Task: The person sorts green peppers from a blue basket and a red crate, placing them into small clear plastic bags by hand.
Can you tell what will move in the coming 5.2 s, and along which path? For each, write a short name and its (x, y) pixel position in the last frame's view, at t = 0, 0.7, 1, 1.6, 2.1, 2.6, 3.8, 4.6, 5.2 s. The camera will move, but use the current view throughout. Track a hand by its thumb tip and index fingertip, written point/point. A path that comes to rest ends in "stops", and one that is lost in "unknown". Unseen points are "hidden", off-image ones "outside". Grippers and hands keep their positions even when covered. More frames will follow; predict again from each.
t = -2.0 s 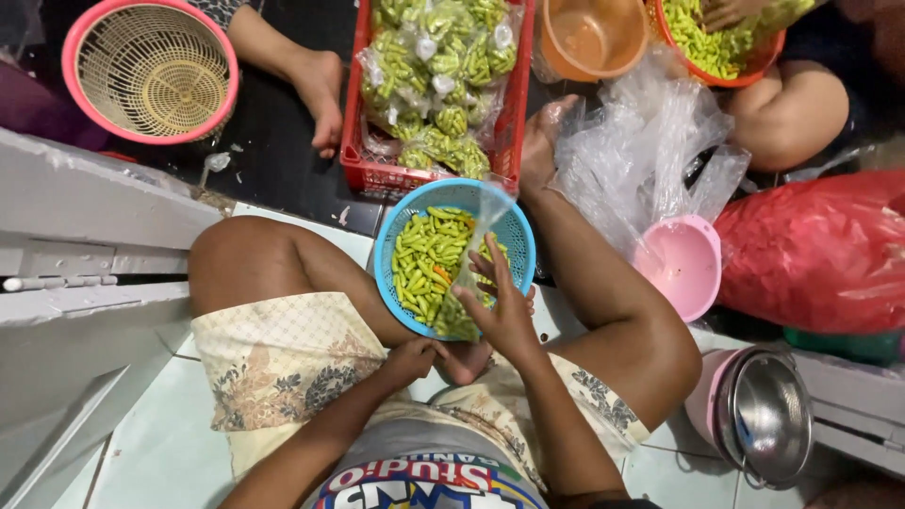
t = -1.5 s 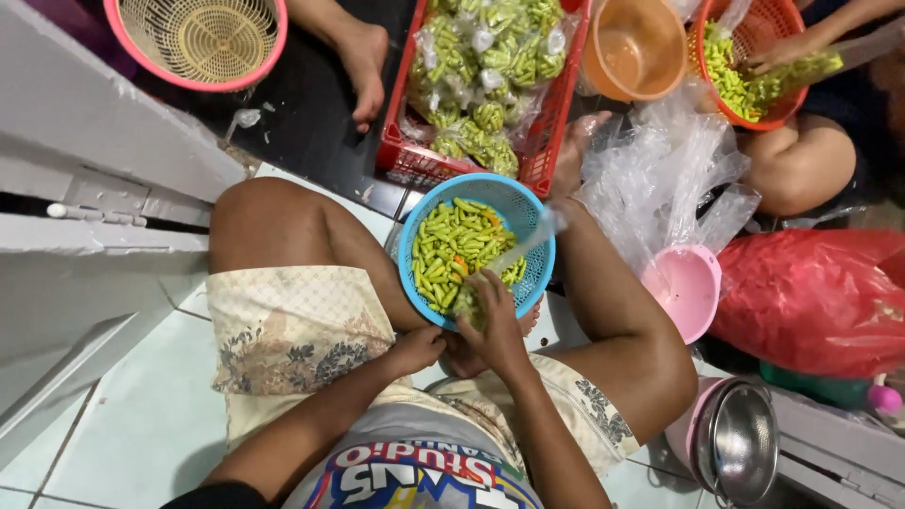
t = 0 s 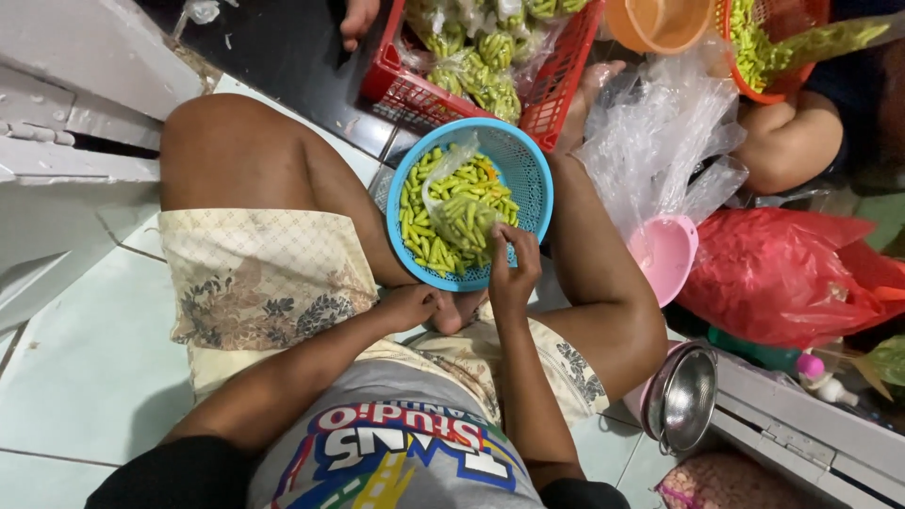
clear plastic pepper bag: (462, 216) (531, 223) (552, 220) (674, 168) hidden hidden hidden hidden hidden
clear plastic pepper bag: hidden hidden hidden hidden hidden (501, 10) (466, 229) (511, 236) (497, 302)
left hand: (436, 304)/(440, 310) (443, 306)/(446, 309) (439, 309)/(444, 311) (439, 304)/(445, 312) (449, 302)/(452, 309) (458, 302)/(466, 282) (453, 310)/(453, 324) (458, 310)/(460, 323) (451, 314)/(451, 323)
right hand: (500, 231)/(496, 224) (617, 219)/(619, 219) (683, 222)/(698, 207) (714, 216)/(726, 201) (656, 137)/(663, 113) (487, 28)/(494, 15) (488, 226)/(485, 212) (571, 248)/(559, 240) (577, 261)/(565, 265)

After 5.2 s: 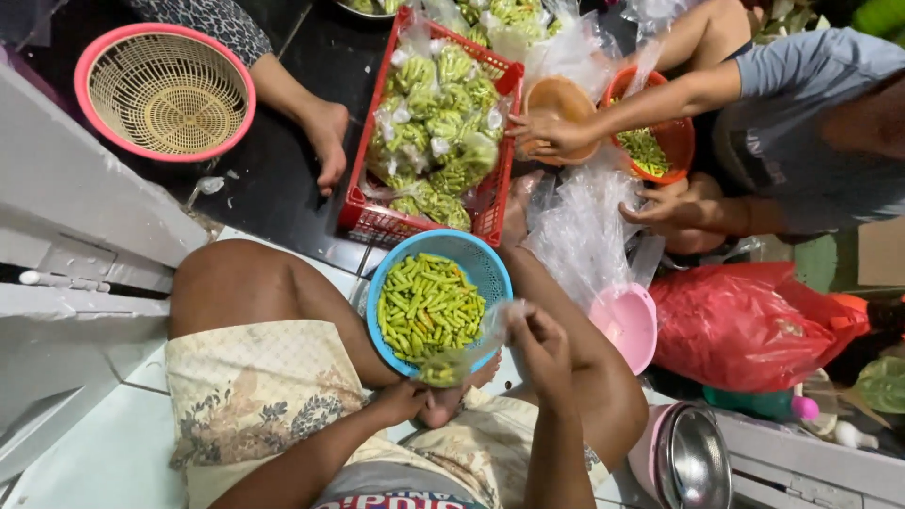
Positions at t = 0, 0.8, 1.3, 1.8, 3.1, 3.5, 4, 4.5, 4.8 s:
clear plastic pepper bag: (455, 361) (427, 337) (439, 319) (434, 314) (474, 270) (549, 261) (559, 204) hidden hidden
left hand: (425, 396)/(427, 406) (422, 394)/(416, 394) (421, 389)/(427, 388) (420, 385)/(425, 392) (422, 390)/(433, 365) (419, 389)/(424, 375) (419, 390)/(423, 379) (423, 372)/(430, 377) (420, 370)/(426, 360)
right hand: (515, 312)/(506, 318) (419, 370)/(435, 327) (478, 321)/(481, 314) (457, 319)/(466, 312) (559, 260)/(563, 265) (632, 234)/(634, 239) (603, 183)/(614, 162) (445, 172)/(433, 153) (445, 177)/(439, 138)

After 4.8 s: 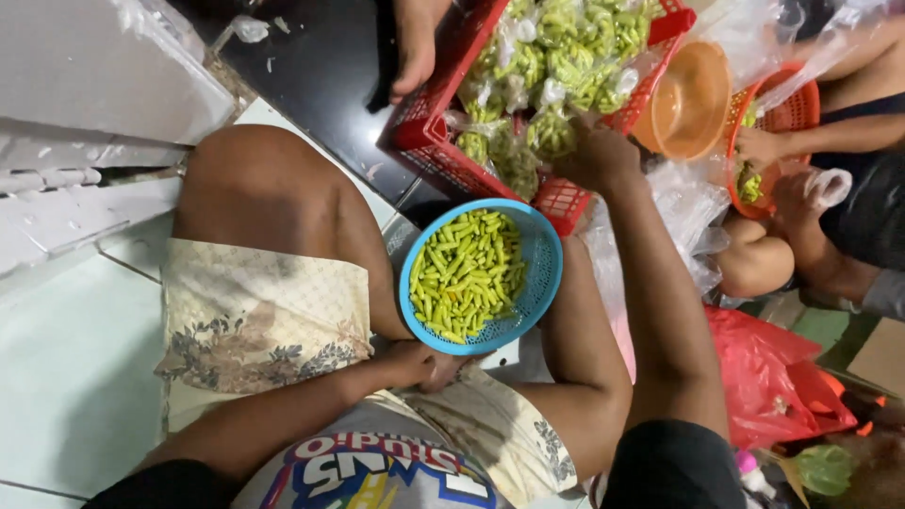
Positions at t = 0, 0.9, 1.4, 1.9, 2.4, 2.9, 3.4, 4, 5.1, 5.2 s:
clear plastic pepper bag: (552, 130) (494, 294) (501, 307) (577, 337) (623, 360) (764, 342) hidden hidden hidden hidden
clear plastic pepper bag: hidden hidden hidden hidden hidden hidden hidden (597, 113) (494, 422) (482, 430)
left hand: (437, 361)/(445, 349) (441, 368)/(456, 362) (445, 379)/(446, 379) (441, 377)/(435, 391) (434, 371)/(447, 368) (435, 374)/(463, 351) (435, 374)/(430, 390) (439, 370)/(434, 387) (423, 374)/(425, 381) (419, 375)/(418, 383)
right hand: (550, 173)/(563, 121) (482, 228)/(497, 217) (543, 294)/(548, 291) (666, 373)/(669, 380) (782, 437)/(778, 433) (896, 418)/(902, 403) (601, 222)/(608, 204) (594, 119)/(603, 102) (509, 448)/(514, 417) (493, 455)/(498, 417)

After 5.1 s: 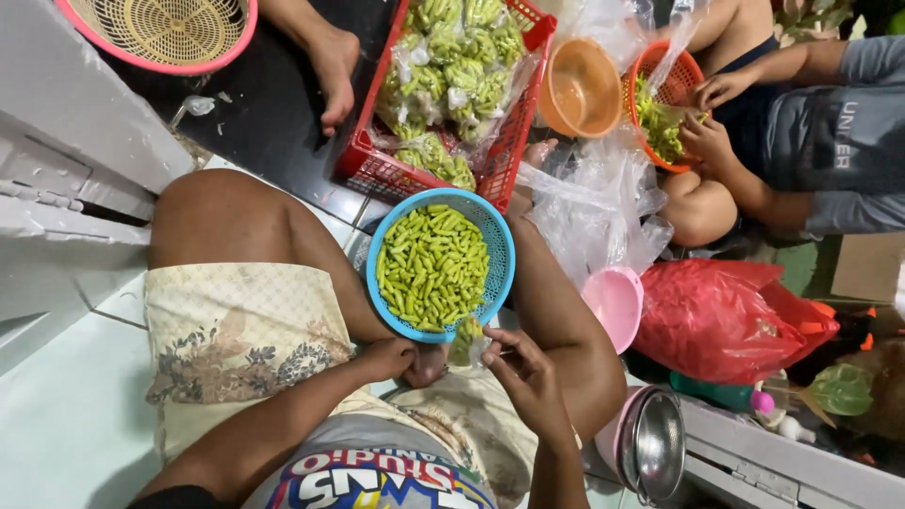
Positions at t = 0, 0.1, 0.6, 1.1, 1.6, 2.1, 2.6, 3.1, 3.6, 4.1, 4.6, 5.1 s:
clear plastic pepper bag: (467, 344) (457, 353) (409, 379) (392, 368) (404, 391) (471, 352) (471, 336) (508, 337) (510, 270) (576, 243) (611, 241) hidden
left hand: (409, 357)/(413, 365) (404, 358)/(406, 367) (398, 381)/(402, 351) (389, 377)/(392, 376) (404, 388)/(398, 392) (418, 345)/(424, 348) (430, 321)/(429, 331) (425, 300)/(430, 311) (421, 352)/(451, 333) (415, 362)/(438, 339) (415, 368)/(448, 343) (427, 372)/(437, 371)
right hand: (485, 361)/(483, 334) (473, 372)/(469, 338) (419, 364)/(419, 358) (410, 374)/(408, 367) (427, 370)/(409, 349) (480, 360)/(485, 330) (497, 337)/(487, 329) (558, 340)/(561, 339) (597, 271)/(607, 273) (656, 239)/(660, 242) (649, 285)/(663, 277) (459, 173)/(457, 156)

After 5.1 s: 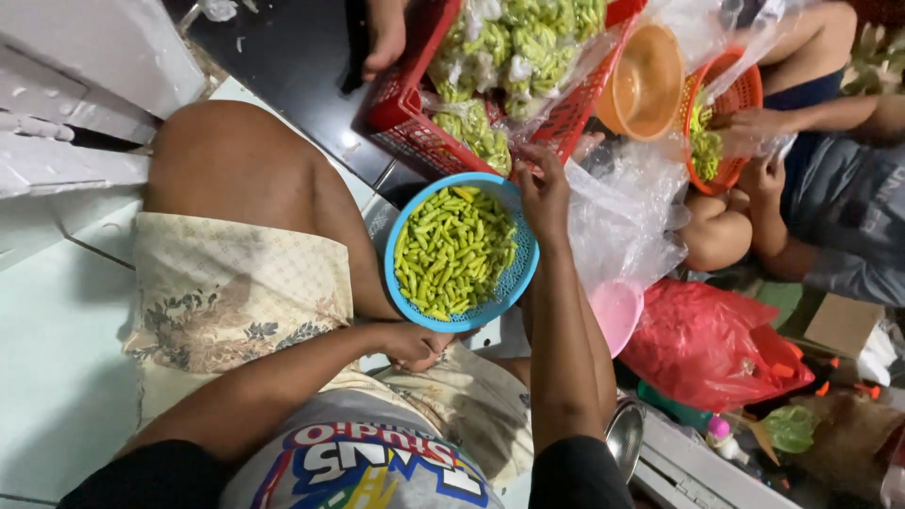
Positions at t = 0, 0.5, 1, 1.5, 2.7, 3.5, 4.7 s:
clear plastic pepper bag: (471, 130) (472, 122) (492, 266) (478, 265) (546, 304) (659, 267) hidden
right hand: (521, 167)/(524, 149) (470, 134)/(480, 112) (542, 273)/(528, 264) (507, 303)/(515, 291) (630, 322)/(636, 320) (724, 318)/(720, 318) (530, 86)/(541, 96)

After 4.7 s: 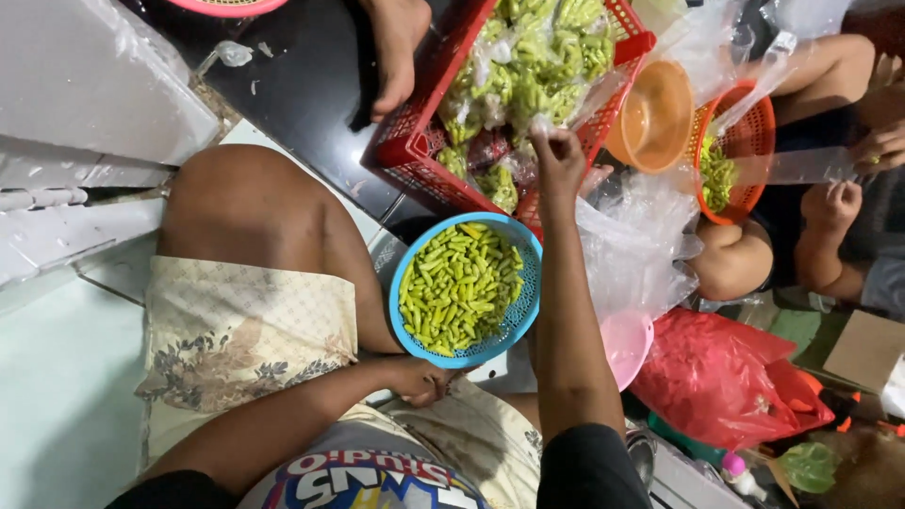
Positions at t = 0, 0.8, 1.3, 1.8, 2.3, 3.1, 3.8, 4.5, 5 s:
clear plastic pepper bag: (534, 113) (428, 414) (406, 422) (413, 412) (430, 418) (454, 410) (518, 415) (609, 364) (613, 379)
left hand: (428, 386)/(440, 402) (400, 414)/(432, 402) (386, 439)/(393, 433) (379, 419)/(408, 407) (420, 427)/(407, 435) (442, 416)/(428, 423) (456, 404)/(469, 392) (452, 420)/(484, 406) (450, 429)/(474, 413)
right hand: (532, 133)/(544, 142) (430, 428)/(440, 435) (404, 444)/(417, 442) (434, 470)/(440, 470) (473, 411)/(451, 388) (472, 419)/(462, 405) (551, 429)/(546, 427) (672, 401)/(665, 406) (714, 416)/(718, 414)

